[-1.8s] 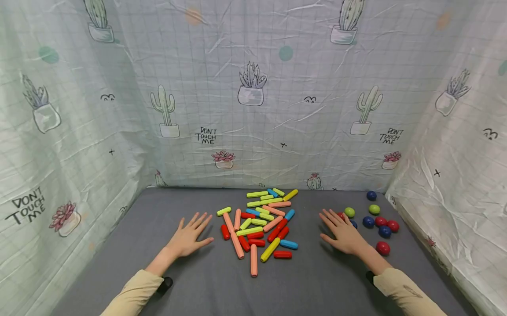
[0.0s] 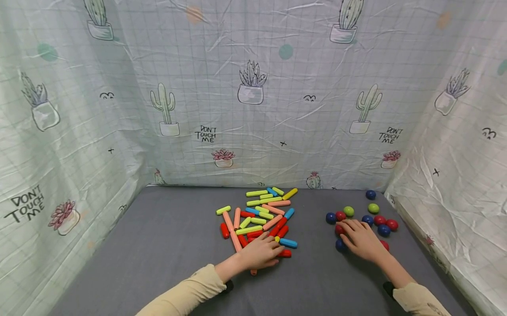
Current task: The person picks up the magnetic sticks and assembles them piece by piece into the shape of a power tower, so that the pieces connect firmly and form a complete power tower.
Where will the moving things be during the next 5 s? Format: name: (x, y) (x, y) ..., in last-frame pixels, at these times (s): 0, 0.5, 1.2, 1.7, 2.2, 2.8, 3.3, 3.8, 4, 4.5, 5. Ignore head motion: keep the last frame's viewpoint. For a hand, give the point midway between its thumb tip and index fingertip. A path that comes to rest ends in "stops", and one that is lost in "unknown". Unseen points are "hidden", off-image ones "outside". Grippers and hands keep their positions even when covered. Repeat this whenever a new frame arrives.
short red magnetic stick: (284, 254) (284, 254) (282, 253) (270, 249) (269, 245) (279, 241) (284, 242) (283, 241) (283, 241) (284, 247) (290, 250)
dark blue magnetic ball: (341, 245) (341, 245) (341, 245) (340, 245) (333, 242) (306, 237) (297, 240) (294, 238) (293, 238) (294, 242) (304, 243)
left hand: (280, 257) (281, 256) (277, 254) (265, 251) (265, 249) (275, 243) (280, 244) (278, 244) (278, 245) (279, 252) (268, 247)
right hand: (338, 231) (337, 237) (338, 244) (337, 247) (328, 243) (302, 240) (292, 244) (290, 241) (289, 239) (291, 245) (300, 246)

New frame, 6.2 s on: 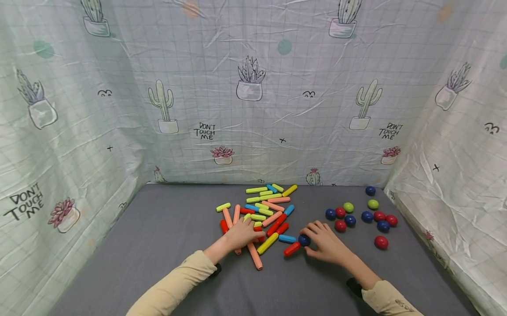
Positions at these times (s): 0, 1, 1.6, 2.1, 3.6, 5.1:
short red magnetic stick: (292, 249) (280, 250) (279, 252) (278, 253) (280, 252) hidden
short red magnetic stick: (259, 239) (278, 237) (278, 237) (279, 238) (295, 251) (297, 255)
dark blue magnetic ball: (304, 240) (292, 240) (291, 241) (291, 244) (292, 263) (294, 271)
left hand: (259, 238) (279, 238) (270, 240) (271, 238) (272, 248) (295, 272)
right hand: (301, 243) (289, 243) (288, 245) (288, 247) (289, 263) (337, 227)

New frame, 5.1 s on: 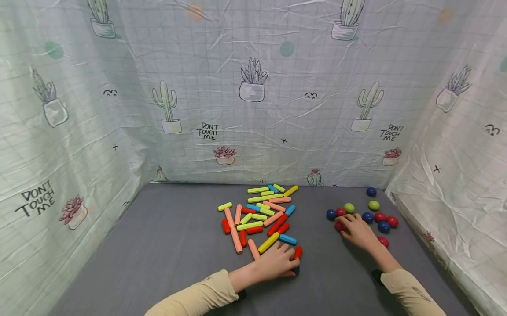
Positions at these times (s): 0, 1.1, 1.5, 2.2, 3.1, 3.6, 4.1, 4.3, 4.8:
short red magnetic stick: (298, 254) (293, 262) (293, 263) (289, 267) (290, 267) (289, 267) (290, 265) (291, 262) (290, 260)
red magnetic ball: (340, 226) (322, 229) (312, 237) (303, 245) (301, 249) (301, 249) (299, 244) (298, 243) (296, 238)
short light blue magnetic stick: (288, 239) (288, 239) (288, 239) (288, 239) (288, 239) (288, 239) (282, 232) (282, 230) (294, 226)
left hand: (295, 271) (282, 261) (281, 261) (280, 261) (278, 263) (278, 263) (278, 262) (278, 260) (277, 257)
right hand: (338, 227) (319, 232) (308, 240) (300, 249) (294, 240) (280, 239) (276, 231) (277, 230) (290, 230)

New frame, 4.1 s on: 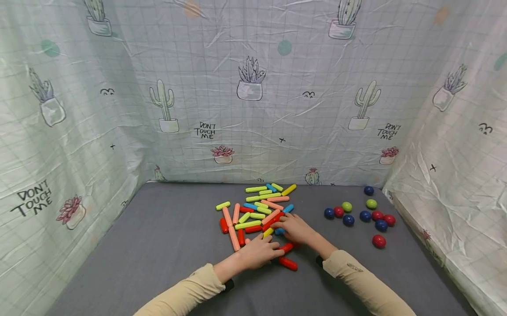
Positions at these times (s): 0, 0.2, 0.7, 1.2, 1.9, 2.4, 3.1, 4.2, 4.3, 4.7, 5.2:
red magnetic ball: (297, 243) (296, 241) (294, 237) (293, 235) (293, 234) (293, 236) (293, 237) (291, 233) (291, 233) (285, 232) (285, 232)
short light blue magnetic stick: (280, 231) (280, 229) (292, 225) (293, 249) (294, 249) (292, 254) (292, 253) (296, 249) (296, 248) (295, 244) (294, 243)
right hand: (274, 230) (275, 229) (288, 229) (293, 251) (290, 256) (290, 256) (290, 254) (298, 244) (305, 231) (326, 210) (325, 213)

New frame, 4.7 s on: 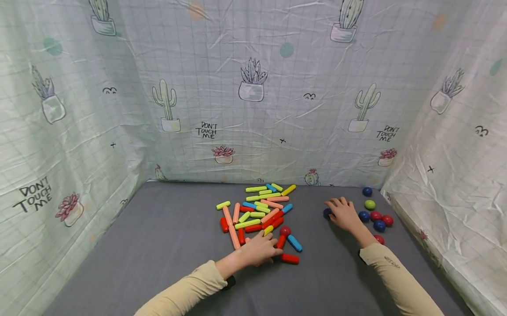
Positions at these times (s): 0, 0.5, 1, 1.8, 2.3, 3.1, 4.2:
dark blue magnetic ball: (328, 213) (327, 213) (326, 214) (312, 241) (313, 243) (308, 245) (305, 253)
left hand: (277, 260) (278, 260) (281, 256) (293, 243) (295, 240) (296, 250) (293, 255)
right hand: (326, 210) (324, 213) (323, 216) (308, 244) (308, 246) (304, 248) (300, 257)

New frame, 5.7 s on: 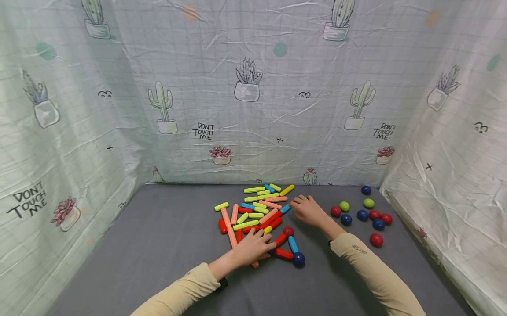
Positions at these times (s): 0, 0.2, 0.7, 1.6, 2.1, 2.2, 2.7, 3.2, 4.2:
short light blue magnetic stick: (285, 209) (285, 209) hidden hidden (291, 211) (291, 213) (291, 219) stops
left hand: (271, 253) (271, 254) (271, 253) (272, 254) (273, 252) (273, 252) (273, 250) (262, 238) (264, 223)
right hand: (290, 211) (283, 212) (279, 212) (281, 208) (287, 214) (288, 215) (288, 222) stops

